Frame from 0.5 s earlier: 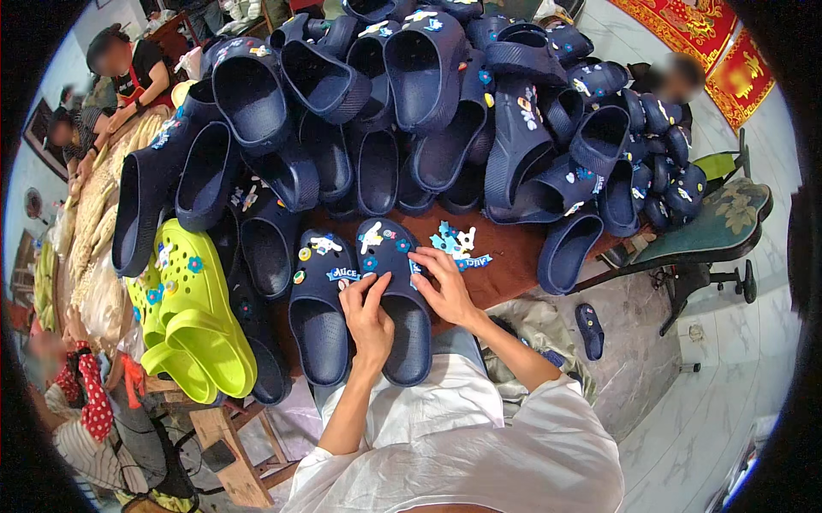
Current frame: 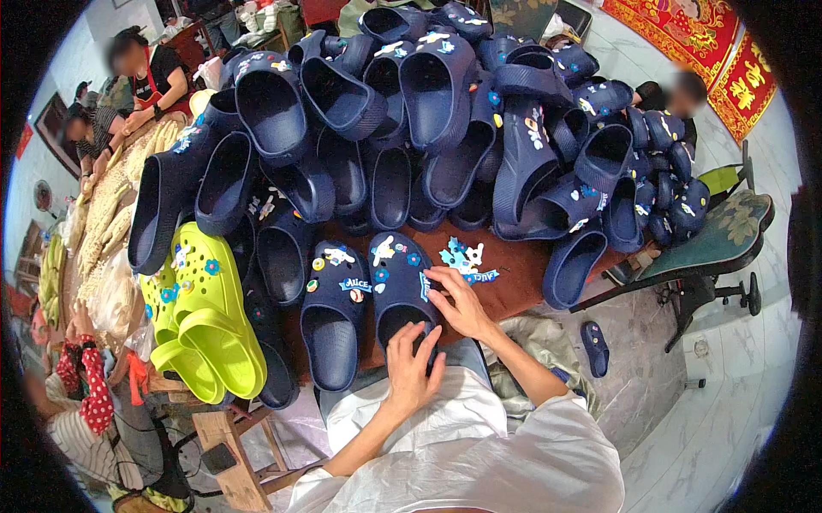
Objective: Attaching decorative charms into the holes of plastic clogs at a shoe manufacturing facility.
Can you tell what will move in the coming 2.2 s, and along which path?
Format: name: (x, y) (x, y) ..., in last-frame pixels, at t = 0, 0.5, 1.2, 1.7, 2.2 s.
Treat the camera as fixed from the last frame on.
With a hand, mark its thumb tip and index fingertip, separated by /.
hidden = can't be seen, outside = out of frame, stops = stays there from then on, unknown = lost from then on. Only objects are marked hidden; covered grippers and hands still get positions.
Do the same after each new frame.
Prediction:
navy clog with charms: (524, 164) (524, 164) (521, 169) (520, 197) (516, 223)
right hand: (431, 294)/(427, 273) (517, 188)/(539, 175) (520, 156)/(522, 147) (510, 188)/(522, 171) (502, 234)/(518, 211)

